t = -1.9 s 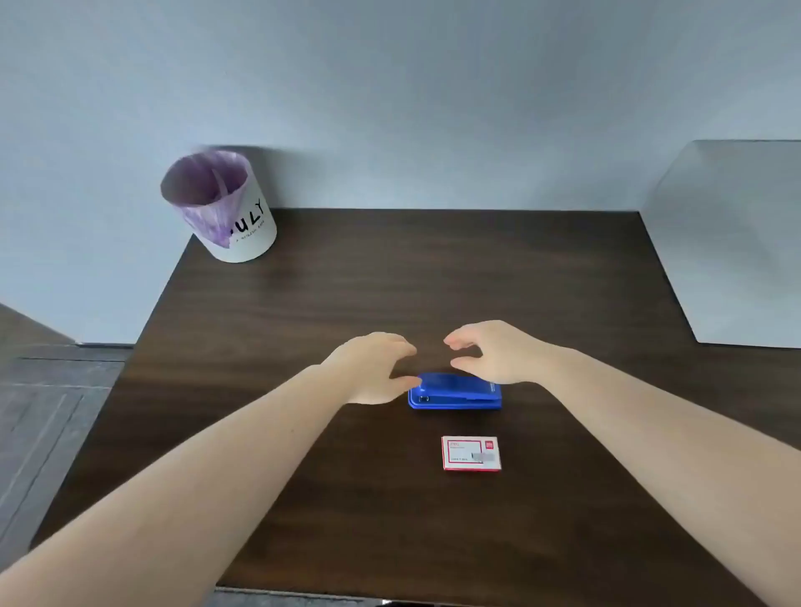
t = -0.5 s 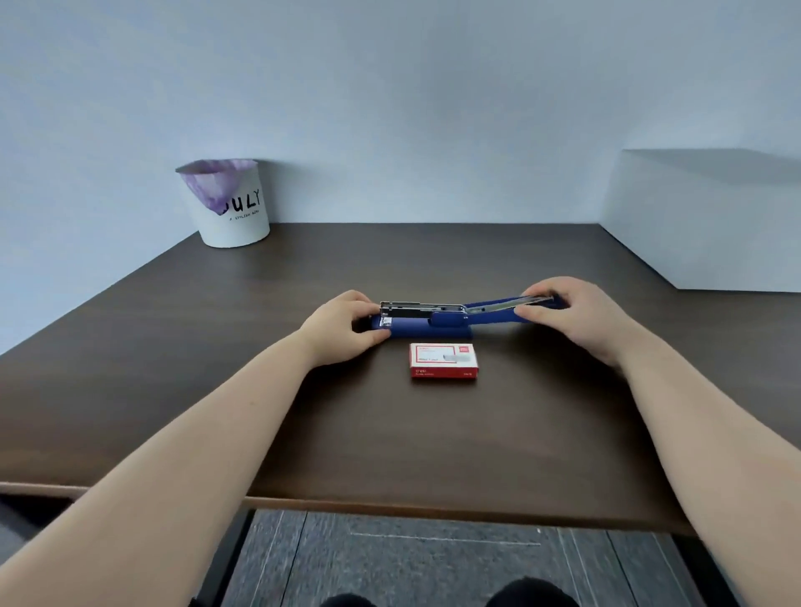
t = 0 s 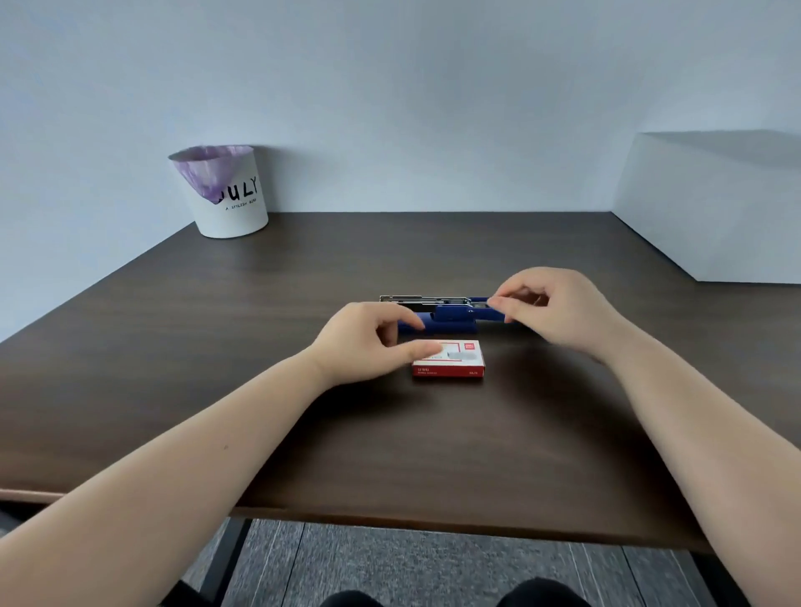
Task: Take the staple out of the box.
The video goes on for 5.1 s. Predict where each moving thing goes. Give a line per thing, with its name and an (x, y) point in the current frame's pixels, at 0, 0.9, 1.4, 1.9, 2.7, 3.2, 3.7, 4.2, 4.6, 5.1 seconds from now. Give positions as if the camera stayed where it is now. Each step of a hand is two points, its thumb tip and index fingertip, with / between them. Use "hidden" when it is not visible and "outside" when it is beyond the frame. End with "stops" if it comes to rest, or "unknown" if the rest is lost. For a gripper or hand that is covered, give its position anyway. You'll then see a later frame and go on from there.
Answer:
red and white staple box: (448, 358) (445, 318) (436, 317) (428, 306) (430, 329) (432, 338) (433, 344) (431, 348) stops
silver strip of staples: hidden hidden hidden hidden hidden (505, 299) (511, 313) (479, 316) (499, 292) (461, 295)
left hand: (438, 348)/(427, 330) (438, 340)/(436, 301) (428, 335)/(422, 299) (420, 307)/(415, 281) (422, 343)/(418, 308) (422, 354)/(417, 318) (425, 362)/(416, 329) (427, 366)/(421, 333) (426, 369)/(420, 334) (408, 313)/(407, 314)
right hand: (492, 299)/(492, 304) (472, 310)/(466, 308) (482, 312)/(468, 307) (479, 311)/(465, 317) (472, 337)/(470, 343) (511, 288)/(499, 294) (516, 299)/(505, 309) (482, 307)/(473, 314) (501, 281)/(499, 282) (464, 293)/(467, 287)

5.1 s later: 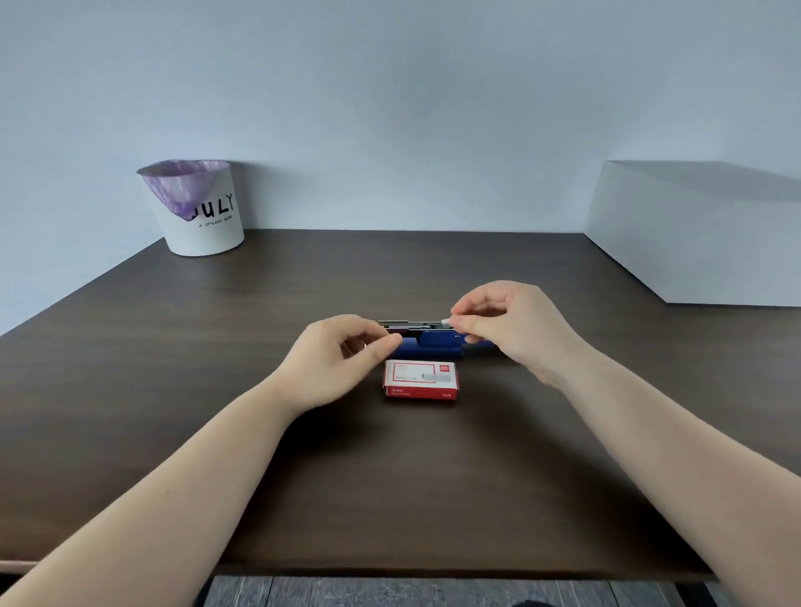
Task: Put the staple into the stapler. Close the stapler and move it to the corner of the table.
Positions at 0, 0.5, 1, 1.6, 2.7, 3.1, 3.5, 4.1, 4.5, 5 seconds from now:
blue stapler: (425, 340) (425, 340) (425, 340) (425, 340) (425, 340) (425, 340) (428, 342) (426, 342) (410, 333) (414, 335)
silver strip of staples: (449, 322) (416, 323) (404, 322) (406, 322) (385, 323) hidden hidden hidden hidden hidden
left hand: (397, 341)/(396, 342) (365, 354)/(370, 315) (373, 352)/(372, 322) (374, 353)/(377, 330) (374, 351)/(375, 329) (374, 352)/(375, 330) (374, 352)/(370, 333) (377, 353)/(374, 336) (375, 350)/(375, 330) (346, 323)/(368, 311)
right hand: (453, 320)/(455, 314) (418, 322)/(417, 311) (409, 319)/(411, 313) (412, 316)/(412, 313) (396, 320)/(390, 329) (417, 315)/(410, 322) (462, 350)/(468, 336) (428, 299)/(405, 251) (411, 329)/(404, 309) (440, 338)/(440, 318)

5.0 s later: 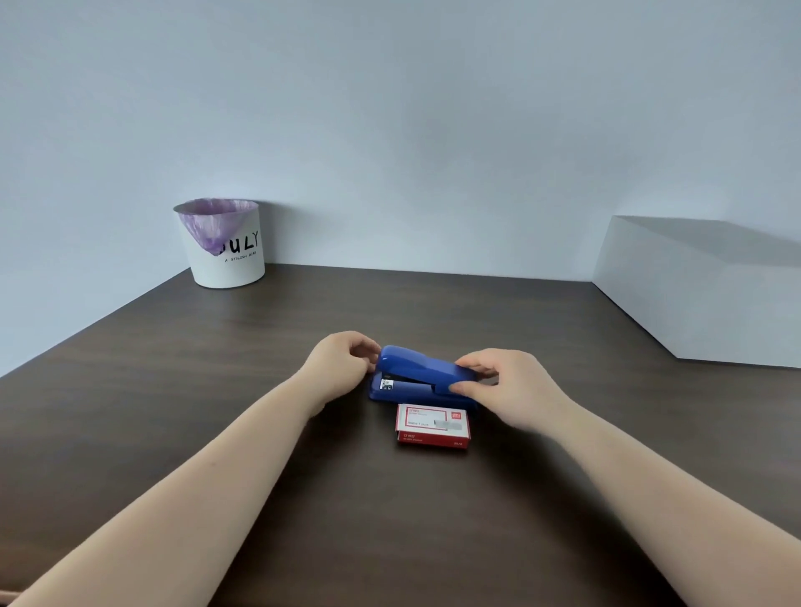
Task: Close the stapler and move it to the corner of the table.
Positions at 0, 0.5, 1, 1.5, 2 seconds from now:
blue stapler: (424, 377) (491, 346) (559, 309) (581, 287) (589, 281)
left hand: (360, 363)/(382, 352) (454, 315)/(447, 331) (504, 304)/(494, 314) (506, 303)/(499, 311) (507, 304)/(500, 311)
right hand: (452, 384)/(452, 363) (508, 358)/(523, 359) (568, 315)/(581, 314) (589, 291)/(596, 290) (607, 288)/(609, 285)

